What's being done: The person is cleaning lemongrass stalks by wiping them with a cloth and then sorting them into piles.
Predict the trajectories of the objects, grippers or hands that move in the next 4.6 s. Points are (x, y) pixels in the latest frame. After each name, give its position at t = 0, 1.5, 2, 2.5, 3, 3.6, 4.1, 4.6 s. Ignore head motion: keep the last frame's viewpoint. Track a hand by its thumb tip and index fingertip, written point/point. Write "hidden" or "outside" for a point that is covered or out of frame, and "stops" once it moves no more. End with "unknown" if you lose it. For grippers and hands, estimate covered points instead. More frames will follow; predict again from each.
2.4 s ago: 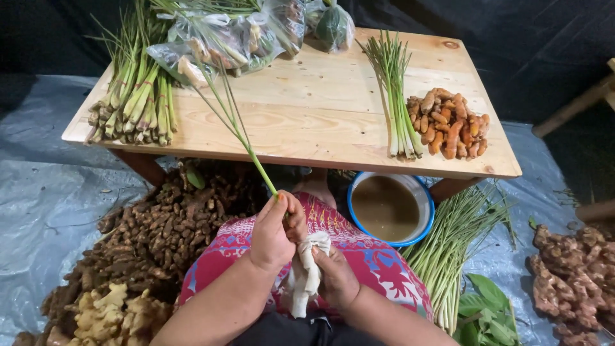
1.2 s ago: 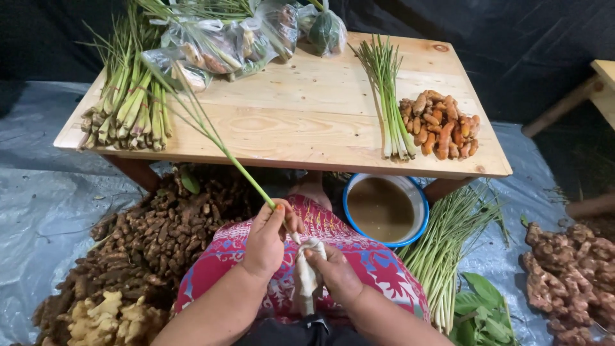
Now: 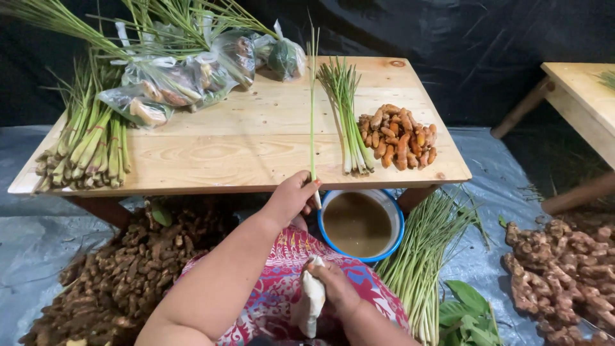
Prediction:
white cloth: (312, 294) (308, 289) (323, 284) (418, 308) hidden hidden (368, 320) (309, 248)
lemongrass stalk: hidden hidden hidden hidden hidden (444, 269) (359, 227) (275, 213)
left hand: (317, 185)/(318, 188) (345, 167)/(346, 153) (296, 252)/(304, 248) (272, 282)/(282, 282) (269, 285)/(276, 285) (269, 286)/(275, 285) (312, 289)/(320, 280) (266, 268)/(275, 269)
right hand: (312, 270)/(305, 272) (310, 262)/(304, 262) (334, 252)/(326, 249) (420, 288)/(418, 280) (404, 294)/(411, 299) (448, 322)/(446, 315) (362, 298)/(360, 300) (344, 231)/(334, 217)

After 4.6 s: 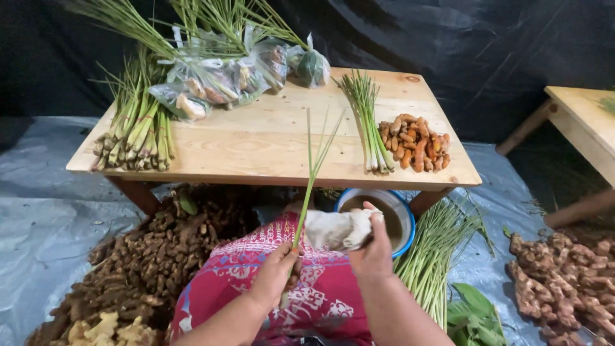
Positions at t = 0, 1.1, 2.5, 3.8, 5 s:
white cloth: (338, 231) (430, 197) (303, 265) (301, 279) (363, 192)
lemongrass stalk: (307, 200) (281, 233) (264, 177) (271, 169) (307, 245)
left hand: (296, 248)/(303, 250) (255, 285)/(264, 286) (291, 234)/(300, 232) (290, 226)/(296, 226) (276, 299)/(281, 304)
right hand: (371, 216)/(361, 204) (445, 200)/(437, 184) (298, 263)/(295, 256) (304, 277)/(299, 267) (374, 183)/(372, 170)

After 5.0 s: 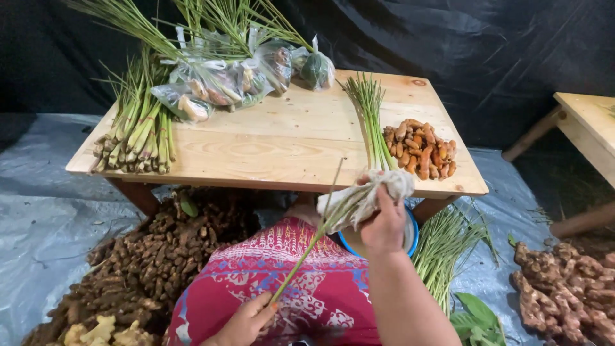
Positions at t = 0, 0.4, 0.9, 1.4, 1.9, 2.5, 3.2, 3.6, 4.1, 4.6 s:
white cloth: (367, 198) (321, 252) (343, 251) (335, 269) (326, 281) (326, 274) (359, 269) (435, 299) (435, 312) (436, 324)
lemongrass stalk: (307, 250) (264, 164) (322, 153) (355, 122) (373, 113) hidden hidden hidden hidden hidden
left hand: (275, 305)/(280, 309) (287, 235)/(293, 235) (328, 225)/(334, 226) (352, 188)/(355, 181) (373, 158)/(373, 150) (371, 151)/(370, 154) (359, 205)/(359, 205) (301, 261)/(304, 258) (299, 268)/(303, 265) (299, 269)/(302, 267)
right hand: (379, 190)/(377, 175) (320, 259)/(314, 251) (335, 258)/(331, 246) (329, 279)/(324, 263) (326, 277)/(323, 265) (326, 270)/(323, 260) (384, 253)/(362, 248) (449, 279)/(443, 266) (419, 284)/(426, 289) (440, 288)/(443, 285)

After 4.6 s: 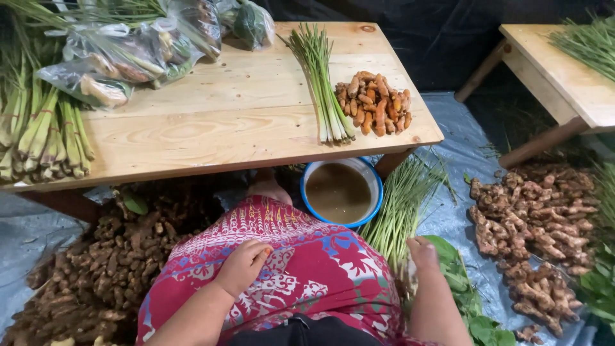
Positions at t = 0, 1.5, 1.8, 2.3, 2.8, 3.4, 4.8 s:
white cloth: (409, 274) (278, 252) (305, 221) (373, 186) (277, 240) (268, 258) (275, 276)
lemongrass stalk: hidden (291, 212) (294, 243) (245, 242) (286, 201) (265, 190) (253, 119)
left hand: (268, 253)/(272, 249) (271, 270)/(282, 260) (260, 294)/(263, 298) (216, 296)/(223, 308) (263, 272)/(271, 275) (242, 263)/(248, 258) (264, 185)/(267, 166)
right hand: (410, 240)/(413, 237) (281, 242)/(273, 235) (316, 208)/(306, 202) (399, 180)/(381, 164) (279, 235)/(268, 229) (265, 260)/(262, 256) (272, 274)/(267, 273)

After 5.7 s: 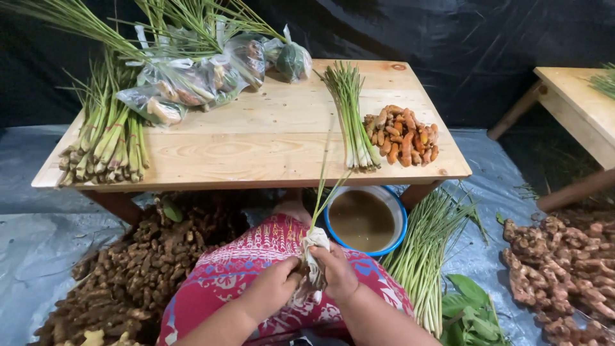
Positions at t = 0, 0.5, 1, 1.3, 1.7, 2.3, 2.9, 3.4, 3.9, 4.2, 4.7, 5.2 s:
white cloth: (311, 261) (343, 237) (319, 274) (314, 278) (311, 279) (312, 278) (307, 218) (281, 241) (305, 260) (301, 278) (297, 284) (297, 284)
lemongrass stalk: (314, 219) (324, 258) (290, 154) (333, 112) (345, 115) hidden hidden hidden hidden hidden hidden hidden
left hand: (295, 275)/(303, 270) (267, 327)/(274, 320) (290, 217)/(296, 202) (333, 159)/(336, 150) (345, 146)/(345, 149) (303, 145)/(295, 154) (250, 161)/(254, 166) (265, 219)/(289, 223) (299, 250)/(306, 240) (291, 250)/(298, 257) (288, 253)/(295, 265) (294, 256)/(301, 263)
right hand: (316, 249)/(309, 241) (359, 222)/(349, 209) (323, 256)/(314, 253) (315, 260)/(307, 265) (313, 261)/(305, 262) (312, 256)/(303, 258) (302, 208)/(301, 188) (285, 235)/(277, 224) (310, 267)/(305, 237) (400, 251)/(398, 251) (415, 276)/(416, 281) (442, 267)/(447, 254)

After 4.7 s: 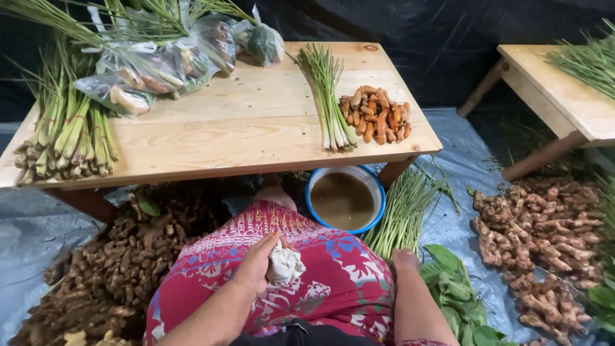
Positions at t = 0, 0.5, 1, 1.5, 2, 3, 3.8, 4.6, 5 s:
white cloth: (284, 264) (284, 264) (279, 258) (263, 274) (263, 245) (315, 215) (324, 223) (267, 259) (274, 276)
lemongrass stalk: hidden (461, 199) (238, 203) (241, 199) (267, 199) (315, 226) (239, 199) (294, 194) (262, 191)
left hand: (273, 235)/(281, 246) (279, 238)/(287, 244) (278, 234)/(289, 233) (265, 243)/(273, 249) (260, 243)/(268, 229) (252, 301)/(253, 309) (239, 267)/(247, 268) (263, 280)/(270, 269) (271, 232)/(280, 235)
right hand: (397, 250)/(398, 255) (422, 238)/(426, 225) (302, 243)/(295, 239) (282, 262)/(272, 255) (292, 239)/(277, 226) (335, 197)/(327, 193) (350, 209)/(330, 200) (277, 251)/(269, 247) (273, 261)/(268, 260)

